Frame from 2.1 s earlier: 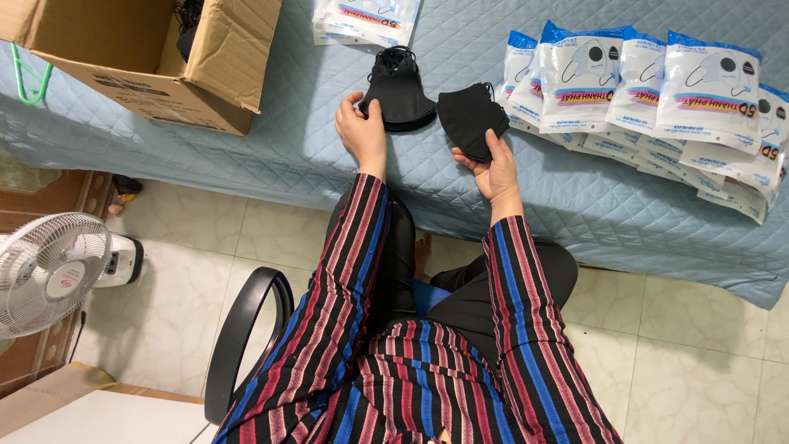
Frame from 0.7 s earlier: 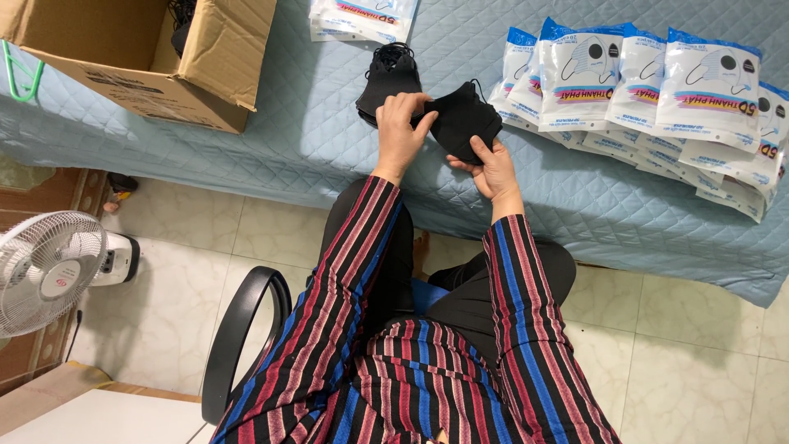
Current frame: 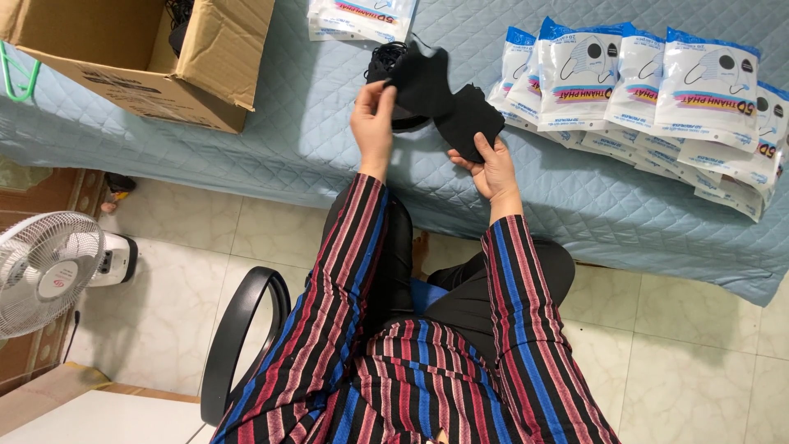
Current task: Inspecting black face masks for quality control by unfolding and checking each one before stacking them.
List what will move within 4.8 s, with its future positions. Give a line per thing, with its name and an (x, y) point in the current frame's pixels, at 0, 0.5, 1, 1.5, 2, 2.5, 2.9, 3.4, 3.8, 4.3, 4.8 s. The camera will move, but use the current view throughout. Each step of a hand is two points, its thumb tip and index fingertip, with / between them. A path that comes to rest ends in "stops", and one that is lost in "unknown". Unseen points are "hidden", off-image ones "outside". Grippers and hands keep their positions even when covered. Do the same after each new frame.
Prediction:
black face mask: (420, 81) (396, 86) (393, 86) (393, 86) (393, 86) (393, 86) (393, 86) hidden hidden hidden hidden
black face mask: hidden hidden hidden (466, 121) (466, 121) (463, 118) (454, 111) (404, 88) (399, 81) (391, 85) (402, 88)
left hand: (392, 87)/(388, 82) (368, 99)/(361, 91) (372, 101)/(352, 90) (438, 108)/(430, 95) (445, 118)/(433, 107) (444, 122)/(435, 116) (427, 108)/(423, 105) (376, 96)/(371, 91) (371, 99)/(364, 99) (367, 100)/(356, 99) (371, 98)/(346, 76)
right hand: (475, 131)/(474, 133) (477, 131)/(477, 133) (493, 125)/(474, 130) (485, 127)/(472, 131) (483, 128)/(470, 129) (479, 129)/(467, 134) (476, 131)/(469, 135) (482, 132)/(478, 130) stops

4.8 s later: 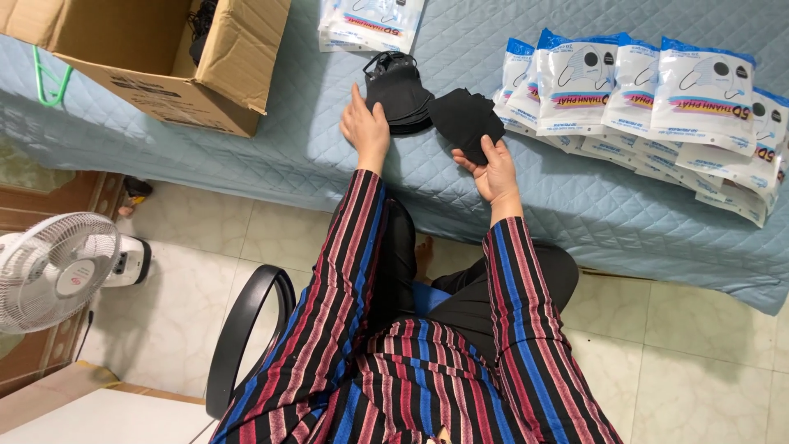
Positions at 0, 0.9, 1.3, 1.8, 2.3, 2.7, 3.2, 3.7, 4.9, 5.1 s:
black face mask: hidden (474, 124) (472, 122) (471, 120) (470, 118) (465, 117) (425, 42) (396, 89) (389, 89) (389, 89)
left hand: (376, 105)/(352, 84) (384, 119)/(368, 87) (383, 117)/(365, 85) (387, 114)/(362, 82) (433, 100)/(420, 72) (432, 112)/(429, 104) (394, 49)/(392, 37) (367, 101)/(353, 85) (414, 117)/(424, 80) (440, 117)/(434, 93)
right hand: (485, 134)/(481, 135) (488, 137)/(486, 137) (483, 136)/(483, 137) (481, 135)/(482, 135) (479, 134)/(468, 132) (477, 133)/(478, 131) (482, 129)/(479, 130) (484, 131)/(479, 130) (484, 132)/(475, 119) (479, 133)/(478, 126)

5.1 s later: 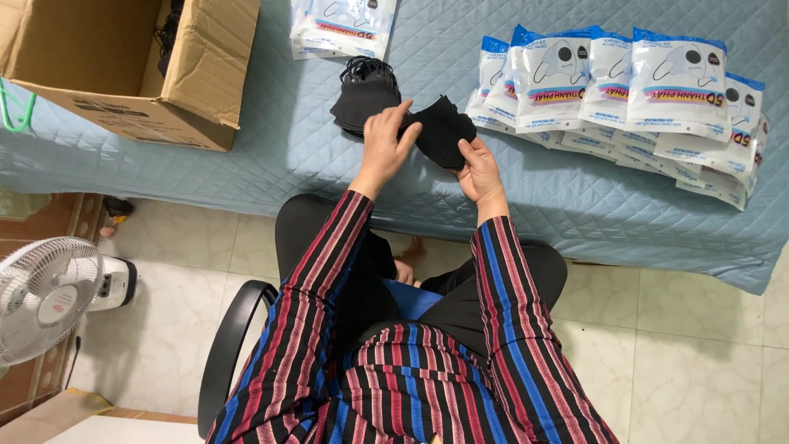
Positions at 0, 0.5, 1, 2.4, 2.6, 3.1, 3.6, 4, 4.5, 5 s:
small bunch of black face masks: (441, 132) (442, 138) (446, 142) (444, 134) (444, 135) (444, 136) (442, 140) (446, 141) stops
thick stack of black face masks: (366, 101) (366, 101) (366, 101) (378, 104) (381, 108) (390, 118) stops
black face mask: (441, 132) (439, 133) (433, 119) (375, 101) (379, 105) (389, 114) (393, 115) (393, 115) (393, 115) hidden
black face mask: hidden hidden hidden (444, 134) (444, 135) (445, 136) (442, 140) (445, 140) (447, 140) (427, 108)
left hand: (420, 125)/(412, 101) (415, 140)/(410, 120) (401, 122)/(402, 117) (360, 110)/(345, 82) (364, 117)/(348, 81) (376, 131)/(360, 89) (398, 126)/(387, 99) (423, 136)/(422, 127) (420, 141)/(419, 130) (396, 107)/(398, 96)

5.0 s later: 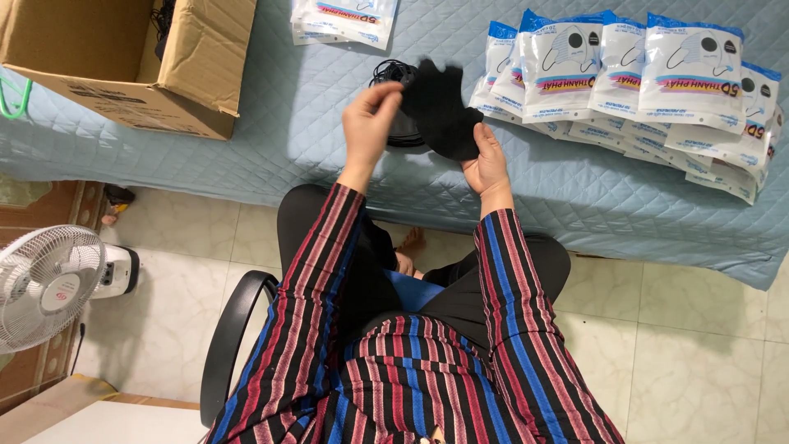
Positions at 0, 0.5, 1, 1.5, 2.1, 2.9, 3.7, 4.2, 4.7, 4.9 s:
small bunch of black face masks: (455, 136) (451, 129) (450, 129) (406, 102) hidden hidden hidden hidden hidden hidden
thick stack of black face masks: (397, 110) (397, 110) (397, 110) (397, 110) (407, 113) (423, 238) (461, 277) (435, 332) (500, 323) (469, 373)
black face mask: (432, 96) (397, 101) (395, 97) hidden hidden hidden hidden hidden hidden hidden
left hand: (399, 96)/(401, 84) (365, 110)/(364, 100) (423, 118)/(411, 104) (379, 108)/(376, 93) (402, 120)/(381, 111) (422, 251)/(410, 202) (454, 289)/(440, 251) (413, 308)/(425, 283) (442, 362)/(405, 257) (470, 370)/(416, 252)
right hand: (478, 125)/(471, 119) (478, 123)/(470, 117) (477, 123)/(469, 119) (485, 120)/(468, 108) (436, 122)/(439, 112) (418, 227)/(419, 203) (452, 255)/(456, 227) (493, 341)/(555, 265) (503, 293)/(523, 269) (458, 311)/(474, 294)

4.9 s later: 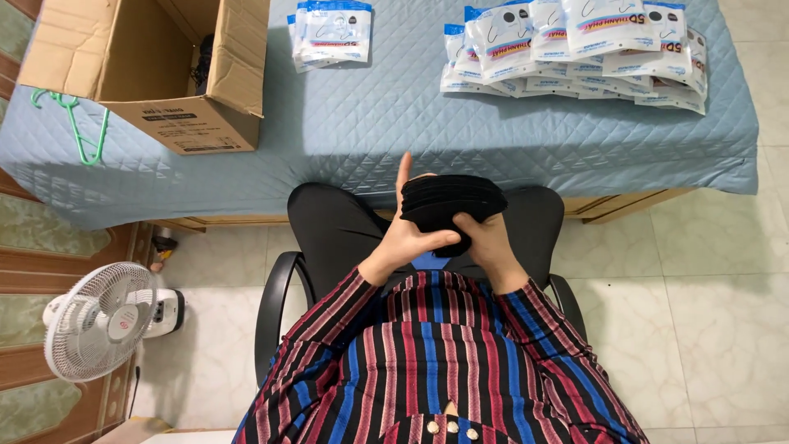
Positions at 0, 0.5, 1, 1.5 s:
thick stack of black face masks: (451, 210) (444, 224) (419, 200) (423, 196)
left hand: (462, 236)/(403, 155) (433, 247)/(440, 188) (407, 209)/(403, 177) (405, 207)/(400, 188)
right hand: (448, 206)/(459, 191) (438, 235)/(439, 226) (455, 211)/(457, 186) (445, 212)/(446, 178)

